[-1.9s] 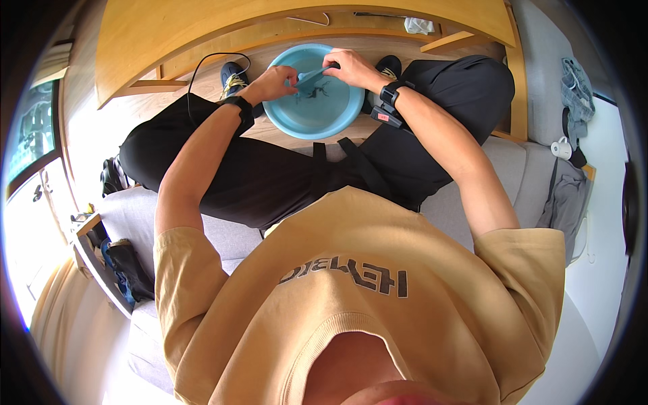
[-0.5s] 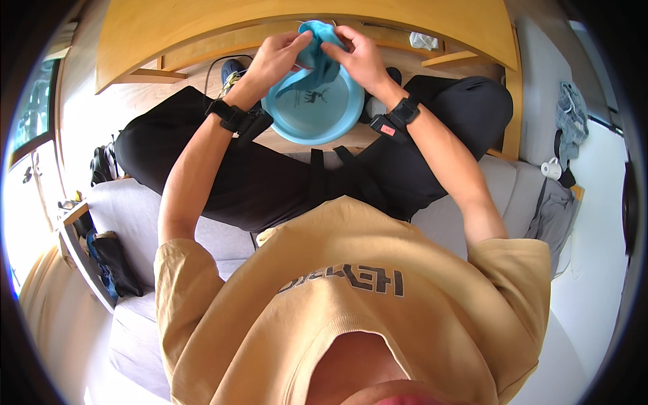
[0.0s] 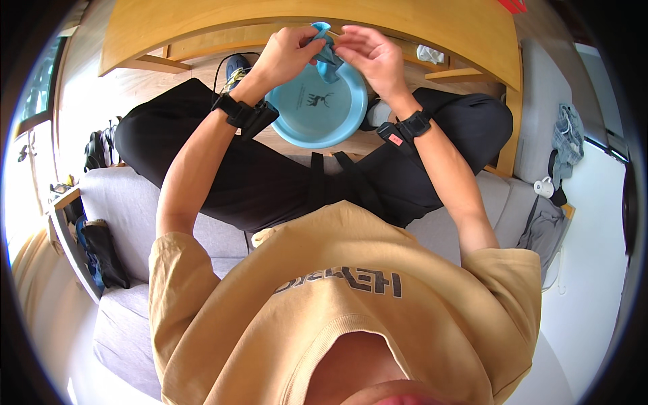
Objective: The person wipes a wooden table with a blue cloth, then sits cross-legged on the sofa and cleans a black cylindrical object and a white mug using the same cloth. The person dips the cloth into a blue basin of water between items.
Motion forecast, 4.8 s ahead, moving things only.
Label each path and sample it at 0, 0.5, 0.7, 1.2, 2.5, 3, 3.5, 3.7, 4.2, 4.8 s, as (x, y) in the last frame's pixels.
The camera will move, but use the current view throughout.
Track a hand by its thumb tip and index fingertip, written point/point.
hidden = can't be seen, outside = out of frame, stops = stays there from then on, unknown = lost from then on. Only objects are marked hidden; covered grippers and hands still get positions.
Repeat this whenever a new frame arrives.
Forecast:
blue cloth: (325, 51) (331, 56) (335, 49) (360, 66) (346, 64) (337, 50) (338, 74) (332, 86) (323, 85) (328, 82)
left hand: (328, 44)/(322, 45) (301, 20)/(299, 24) (305, 53)/(301, 70) (316, 64)/(321, 66) (303, 41)/(335, 59) (304, 27)/(332, 32) (319, 80)/(311, 55) (324, 108)/(314, 69) (333, 107)/(332, 89) (331, 108)/(318, 107)
right hand: (340, 54)/(342, 27) (319, 58)/(321, 55) (325, 51)/(319, 44) (358, 62)/(343, 49) (336, 61)/(348, 59) (326, 56)/(349, 32) (329, 61)/(334, 62) (320, 73)/(325, 70) (315, 71)/(315, 72) (315, 73)/(320, 75)

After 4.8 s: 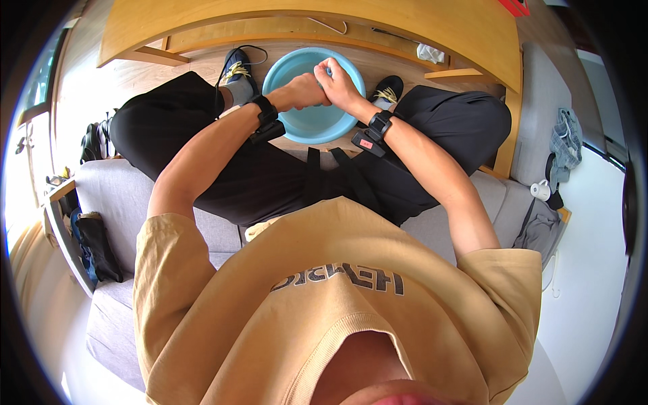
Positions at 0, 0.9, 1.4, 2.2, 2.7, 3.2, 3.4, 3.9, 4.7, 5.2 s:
blue cloth: (326, 78) (319, 84) (320, 87) (315, 83) (321, 88) (322, 92) (322, 91) (323, 43) (327, 21) (343, 14)
left hand: (328, 104)/(315, 102) (327, 106)/(315, 103) (306, 92)/(304, 89) (311, 101)/(303, 101) (317, 102)/(307, 97) (310, 96)/(307, 92) (315, 102)/(307, 94) (323, 46)/(305, 41) (327, 26)/(317, 23) (302, 6)/outside
right hand: (313, 68)/(318, 70) (325, 82)/(317, 72) (321, 100)/(328, 96) (319, 91)/(306, 62) (324, 95)/(330, 89) (322, 106)/(335, 103) (321, 108)/(331, 105) (325, 58)/(324, 39) (341, 36)/(332, 5) (371, 14)/(370, 0)

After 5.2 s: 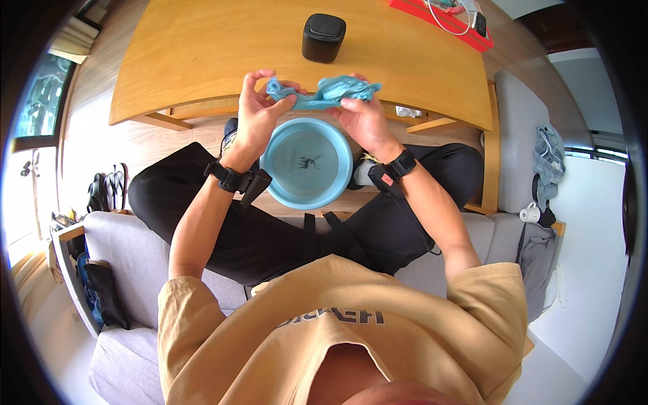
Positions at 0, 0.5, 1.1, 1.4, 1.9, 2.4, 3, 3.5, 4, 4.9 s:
blue cloth: (323, 95) (312, 112) (337, 110) (323, 113) (336, 106) (356, 109) (376, 51) (385, 71) (410, 62) (294, 72)
left hand: (289, 90)/(278, 75) (248, 61)/(244, 77) (334, 129)/(325, 102) (316, 105)/(319, 109) (313, 95)/(315, 78) (362, 91)/(337, 74) (399, 82)/(384, 53) (320, 32)/(307, 12) (336, 57)/(309, 19) (329, 103)/(323, 63)
right hand: (347, 93)/(345, 78) (362, 82)/(364, 93) (328, 117)/(321, 93) (339, 97)/(335, 84) (366, 90)/(354, 79) (365, 77)/(361, 71) (385, 67)/(382, 53) (415, 51)/(402, 38) (452, 47)/(432, 27) (320, 91)/(299, 80)

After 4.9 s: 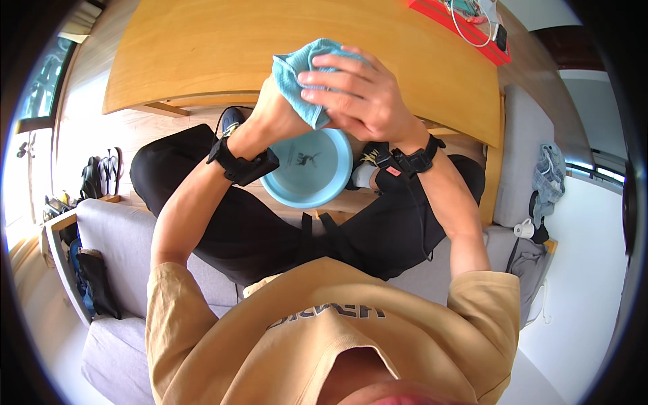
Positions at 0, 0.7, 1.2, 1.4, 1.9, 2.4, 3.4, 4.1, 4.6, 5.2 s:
blue cloth: (306, 77) (330, 66) (316, 78) (340, 75) (327, 74) (341, 83) (318, 79) (334, 78) (354, 91) (338, 102)
black rounded cylindrical device: hidden (330, 96) (307, 64) (297, 50) (311, 72) (324, 92) hidden (308, 72) (315, 73) (319, 69)
left hand: (340, 111)/(337, 67) (328, 112)/(319, 77) (335, 108)/(323, 82) (310, 76)/(290, 38) (337, 110)/(321, 55) (342, 104)/(331, 59) (333, 108)/(324, 80) (332, 98)/(303, 64) (338, 101)/(312, 60) (333, 92)/(308, 52)
right hand: (332, 100)/(310, 87) (344, 76)/(331, 55) (338, 108)/(329, 99) (353, 96)/(348, 87) (349, 102)/(334, 58) (353, 61)/(339, 56) (326, 101)/(317, 78) (357, 84)/(353, 77) (362, 83)/(364, 70) (346, 92)/(338, 81)

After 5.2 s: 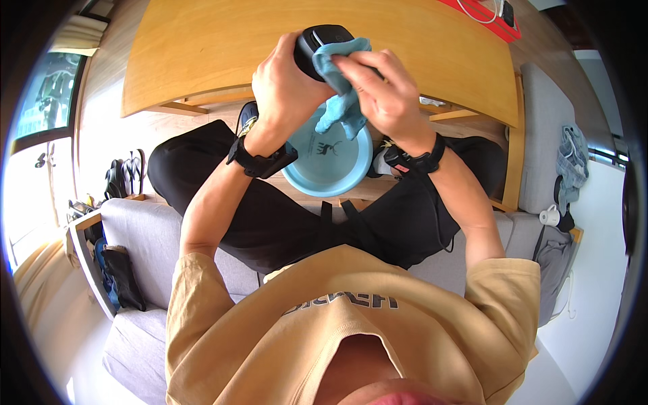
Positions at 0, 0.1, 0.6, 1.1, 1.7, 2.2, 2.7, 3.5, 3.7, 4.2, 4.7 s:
blue cloth: (341, 83) (345, 86) (343, 84) (329, 86) (360, 85) (353, 88) (359, 92) (357, 98) (356, 96) (367, 73) (373, 83)
black rounded cylindrical device: (320, 54) (314, 50) (319, 51) (321, 48) (336, 74) (338, 93) (333, 78) (338, 92) stops
left hand: (338, 75)/(309, 39) (335, 77)/(299, 41) (333, 71)/(301, 27) (317, 65)/(305, 28) (342, 92)/(328, 46) (334, 104)/(332, 64) (327, 97)/(326, 51) (328, 114)/(326, 70) (325, 118)/(324, 69) (346, 112)/(343, 67) (349, 122)/(346, 71)
right hand: (349, 73)/(338, 62) (357, 67)/(344, 54) (357, 77)/(344, 62) (339, 64)/(325, 50) (363, 54)/(355, 46) (357, 75)/(345, 71) (358, 77)/(352, 55) (359, 106)/(351, 69) (357, 106)/(347, 66) (364, 59)/(361, 51) (371, 77)/(372, 73)

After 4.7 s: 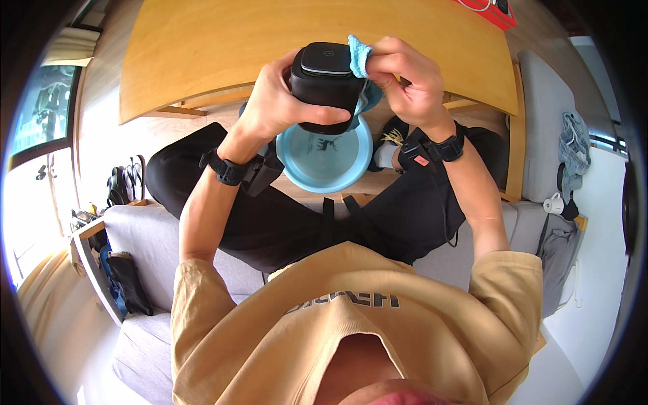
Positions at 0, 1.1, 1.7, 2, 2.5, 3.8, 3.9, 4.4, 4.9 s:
blue cloth: (366, 77) (337, 97) (347, 66) (415, 61) (313, 41) (291, 24) (295, 31) (349, 30) (449, 5)
black rounded cylindrical device: (327, 86) (323, 81) (314, 69) (305, 60) (329, 87) (308, 57) (320, 75) (293, 26) (287, 23)
left hand: (343, 118)/(337, 65) (307, 84)/(312, 52) (317, 77)/(314, 41) (323, 80)/(296, 47) (291, 53)/(334, 42) (267, 21)/(307, 15) (298, 34)/(318, 26) (246, 7)/(290, 4) outside/(281, 2)
right hand: (363, 71)/(364, 67) (319, 51)/(323, 45) (378, 19)/(369, 17) (491, 15)/(476, 6) (318, 61)/(302, 15) (305, 57)/outside (307, 40)/outside outside outside

